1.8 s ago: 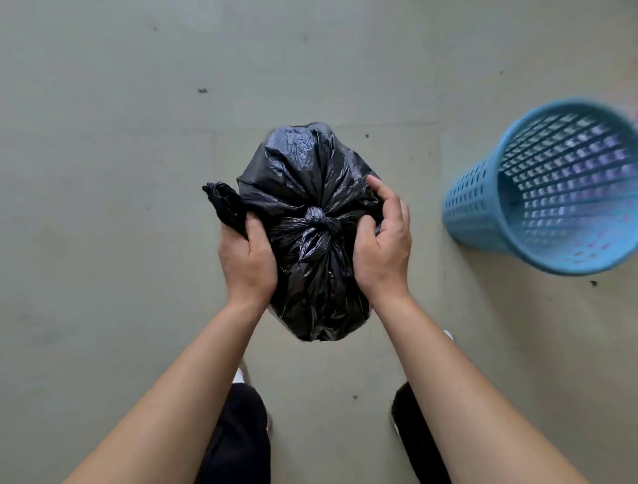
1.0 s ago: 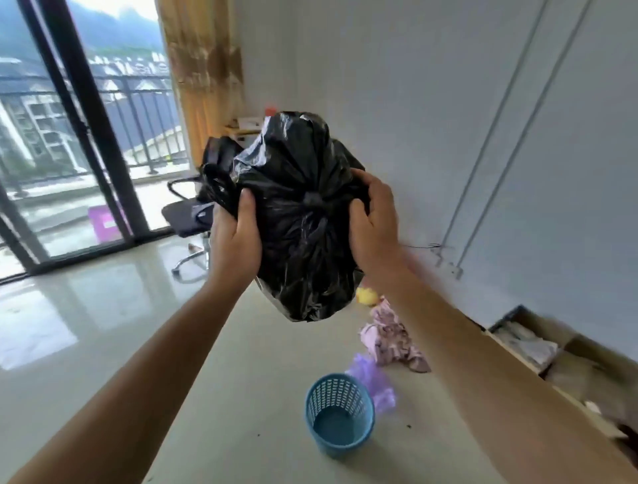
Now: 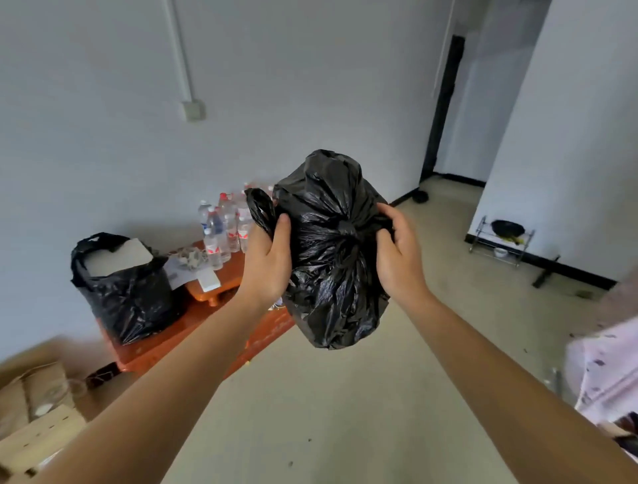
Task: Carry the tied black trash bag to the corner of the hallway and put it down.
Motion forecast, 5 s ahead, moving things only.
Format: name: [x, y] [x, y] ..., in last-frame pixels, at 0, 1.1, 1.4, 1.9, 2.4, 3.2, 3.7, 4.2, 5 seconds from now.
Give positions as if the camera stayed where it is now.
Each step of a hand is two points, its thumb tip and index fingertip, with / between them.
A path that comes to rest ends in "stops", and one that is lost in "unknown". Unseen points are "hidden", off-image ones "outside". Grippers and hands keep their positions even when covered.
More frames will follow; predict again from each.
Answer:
full knotted black trash bag: [332, 250] [422, 140] [428, 130] [420, 126] [431, 124] [438, 107] [450, 109] [440, 122] [420, 191]
left hand: [286, 214]/[297, 205] [406, 138]/[407, 138] [413, 130]/[412, 131] [408, 127]/[409, 129] [422, 125]/[425, 124] [431, 110]/[432, 111] [442, 112]/[443, 112] [434, 122]/[434, 124] [416, 183]/[415, 185]
right hand: [379, 231]/[371, 206] [442, 150]/[442, 141] [443, 139]/[442, 133] [431, 133]/[431, 129] [439, 130]/[439, 128] [446, 113]/[446, 110] [455, 115]/[455, 114] [445, 126]/[444, 125] [427, 185]/[425, 187]

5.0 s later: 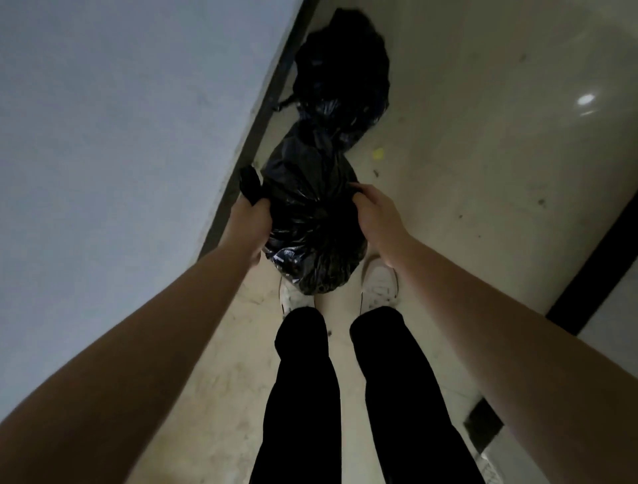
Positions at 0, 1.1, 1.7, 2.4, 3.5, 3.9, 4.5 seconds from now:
full knotted black trash bag: [311, 212] [302, 123] hidden hidden hidden hidden hidden
right hand: [354, 195]/[343, 187] outside unknown

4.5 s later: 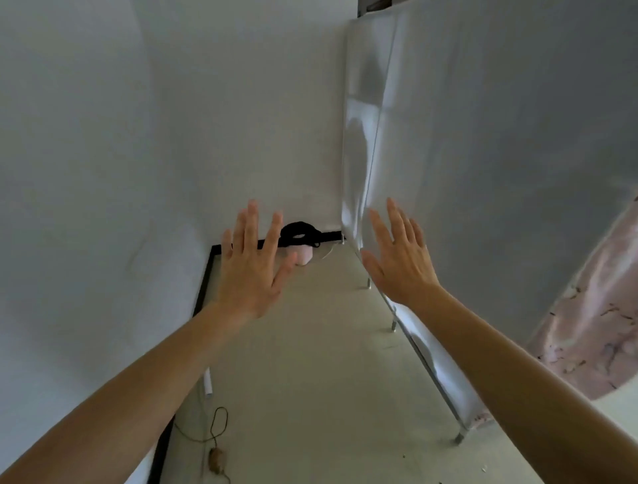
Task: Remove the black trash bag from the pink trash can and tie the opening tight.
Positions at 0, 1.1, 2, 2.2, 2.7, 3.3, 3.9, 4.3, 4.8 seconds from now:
small black trash bag with loop handles: [300, 234] [300, 234] [300, 234] [300, 234] [299, 235] [293, 228] [290, 224] stops
left hand: [292, 252]/[275, 213] [286, 144]/[278, 134] [281, 167]/[276, 166] [282, 196]/[277, 197] [279, 240]/[279, 244] [285, 223]/[284, 225] [288, 217]/[288, 218] [278, 214]/[278, 216] [282, 205]/[282, 206]
right hand: [365, 249]/[377, 209] [318, 142]/[323, 130] [304, 168]/[310, 164] [307, 195]/[314, 194] [307, 233]/[319, 238] [304, 233]/[308, 238] [303, 232]/[304, 233] [302, 230]/[305, 230] [300, 225]/[303, 227]

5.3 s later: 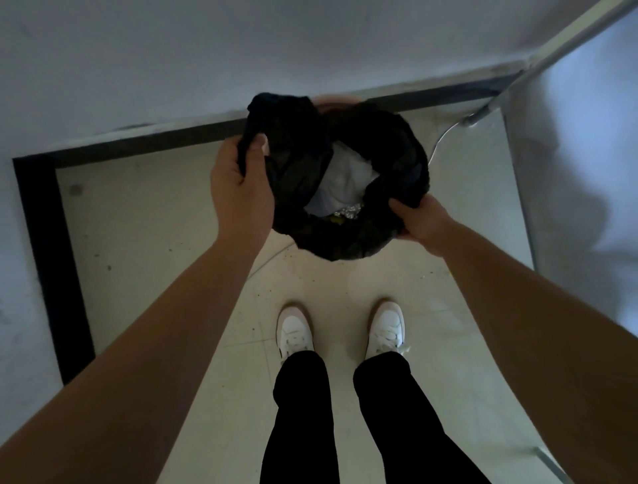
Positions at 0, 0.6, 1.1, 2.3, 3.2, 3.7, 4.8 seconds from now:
small black trash bag with loop handles: [337, 180] [303, 186] [292, 171] hidden outside [126, 275] [178, 218]
left hand: [256, 141]/[266, 147] [230, 174]/[238, 183] [184, 134]/[200, 157] unknown
right hand: [388, 202]/[396, 199] [336, 213]/[349, 211] [378, 124]/[384, 130] unknown

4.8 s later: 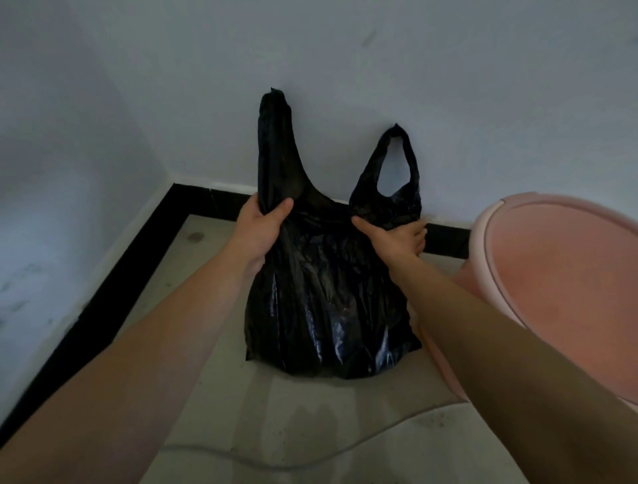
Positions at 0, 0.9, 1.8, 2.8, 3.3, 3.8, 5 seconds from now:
small black trash bag with loop handles: [329, 289] [307, 283] [300, 304] [272, 289] [282, 288] [292, 309] [299, 297]
left hand: [292, 200]/[284, 192] [278, 173]/[265, 182] [301, 210]/[287, 218] [252, 184]/[260, 176] [258, 203]/[262, 200] [255, 206]/[242, 191] [251, 229]/[245, 232]
right hand: [354, 215]/[425, 222] [327, 211]/[324, 211] [294, 238]/[292, 245] [312, 240]/[320, 240] [310, 224]/[309, 232] [300, 196]/[292, 216] [326, 230]/[328, 239]

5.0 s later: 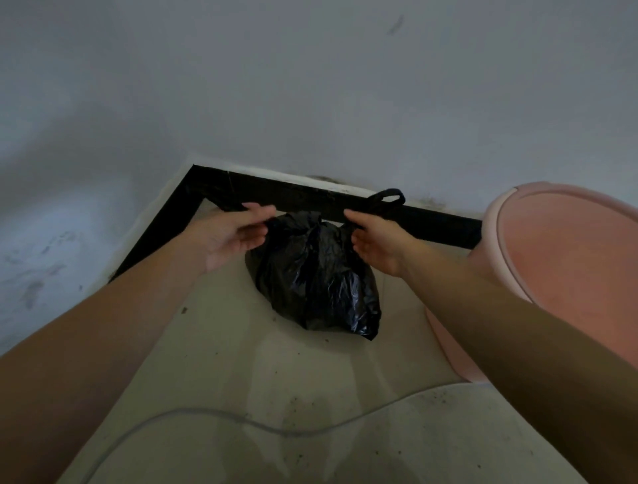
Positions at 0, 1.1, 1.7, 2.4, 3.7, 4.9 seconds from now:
small black trash bag with loop handles: [315, 274] [323, 250] [324, 307] [331, 298] [328, 303] [333, 291]
left hand: [274, 207]/[267, 210] [253, 202]/[272, 215] [299, 271]/[295, 260] [286, 204]/[298, 201] [311, 212]/[325, 226] [314, 214]/[324, 211]
right hand: [342, 212]/[343, 222] [382, 181]/[380, 182] [343, 262]/[350, 253] [342, 216]/[332, 225] [331, 206]/[327, 221] [360, 182]/[353, 183]

